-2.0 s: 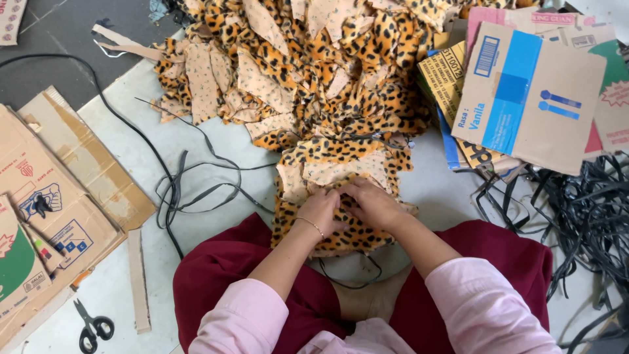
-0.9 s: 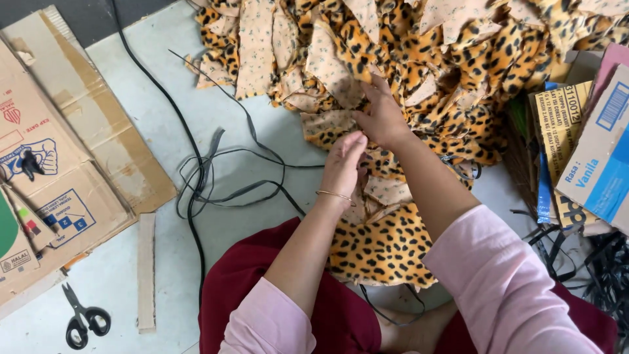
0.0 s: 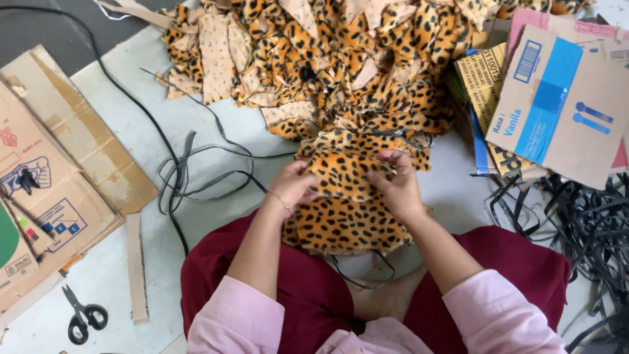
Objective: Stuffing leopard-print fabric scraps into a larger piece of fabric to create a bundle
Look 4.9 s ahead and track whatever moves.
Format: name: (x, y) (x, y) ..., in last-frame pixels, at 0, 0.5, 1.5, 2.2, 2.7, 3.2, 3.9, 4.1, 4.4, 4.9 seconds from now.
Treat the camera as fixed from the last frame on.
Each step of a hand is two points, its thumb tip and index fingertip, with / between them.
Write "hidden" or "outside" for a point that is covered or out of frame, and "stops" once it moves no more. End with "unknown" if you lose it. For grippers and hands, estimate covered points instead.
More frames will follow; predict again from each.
pointed leopard-print fabric scrap: (344, 176) (343, 171) (331, 162) (330, 137) stops
wide leopard-print fabric scrap: (369, 10) (369, 10) (369, 10) (369, 10) (363, 12) (366, 74) (387, 161) (385, 158) (388, 161) (389, 163)
left hand: (322, 180)/(310, 166) (316, 180)/(320, 171) (309, 185)/(311, 163) (357, 169)/(355, 137) (349, 157)/(352, 134) (346, 147)/(341, 126) (372, 167)/(362, 145) (371, 169)/(359, 139) (370, 165)/(362, 158) (376, 168)/(364, 158)
right hand: (369, 173)/(383, 156) (370, 171)/(375, 167) (362, 175)/(357, 165) (358, 115)/(351, 105) (377, 41)/(369, 19) (362, 58)/(370, 30) (409, 162)/(410, 137) (405, 163)/(400, 133) (409, 162)/(404, 137) (407, 157)/(400, 140)

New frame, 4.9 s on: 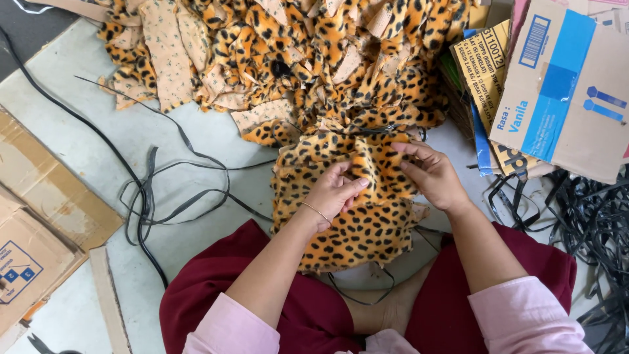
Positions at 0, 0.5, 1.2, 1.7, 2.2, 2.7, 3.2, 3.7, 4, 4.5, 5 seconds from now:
wide leopard-print fabric scrap: (381, 170) (361, 146) (298, 77) stops
small leopard-print fabric scrap: hidden hidden hidden (408, 119) (407, 113) (427, 102) (387, 238) (385, 227) (385, 203) (381, 189) (372, 182)
left hand: (368, 182)/(353, 166) (356, 158)/(342, 143) (318, 143)/(318, 117) (331, 150)/(331, 125) (360, 202)/(358, 165) (390, 213)/(375, 171) (371, 218)/(376, 209) (364, 182)/(349, 179) (375, 199)/(359, 169) (360, 192)/(350, 174) (345, 180)/(328, 161)
right hand: (402, 164)/(393, 145) (379, 151)/(374, 118) (406, 114)/(410, 112) (396, 130)/(412, 109) (403, 133)/(413, 117) (445, 121)/(445, 113) (427, 216)/(418, 190) (415, 231)/(415, 217) (408, 201)/(408, 179) (410, 185)/(430, 154) (405, 186)/(400, 163)

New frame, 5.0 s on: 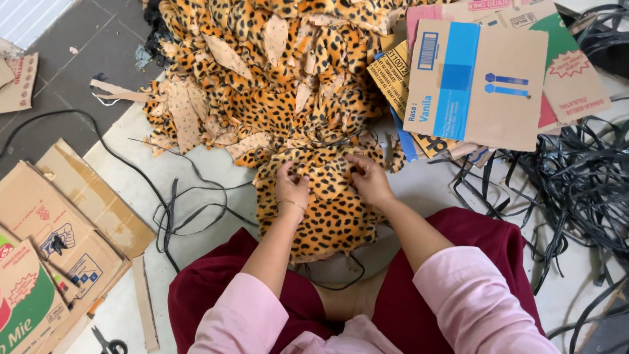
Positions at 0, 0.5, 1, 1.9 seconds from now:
left hand: (305, 176)/(292, 163) (317, 187)/(319, 173) (309, 170)/(294, 158) (318, 193)/(311, 168)
right hand: (353, 174)/(346, 156) (347, 175)/(348, 171) (341, 189)/(338, 180) (321, 189)/(325, 166)

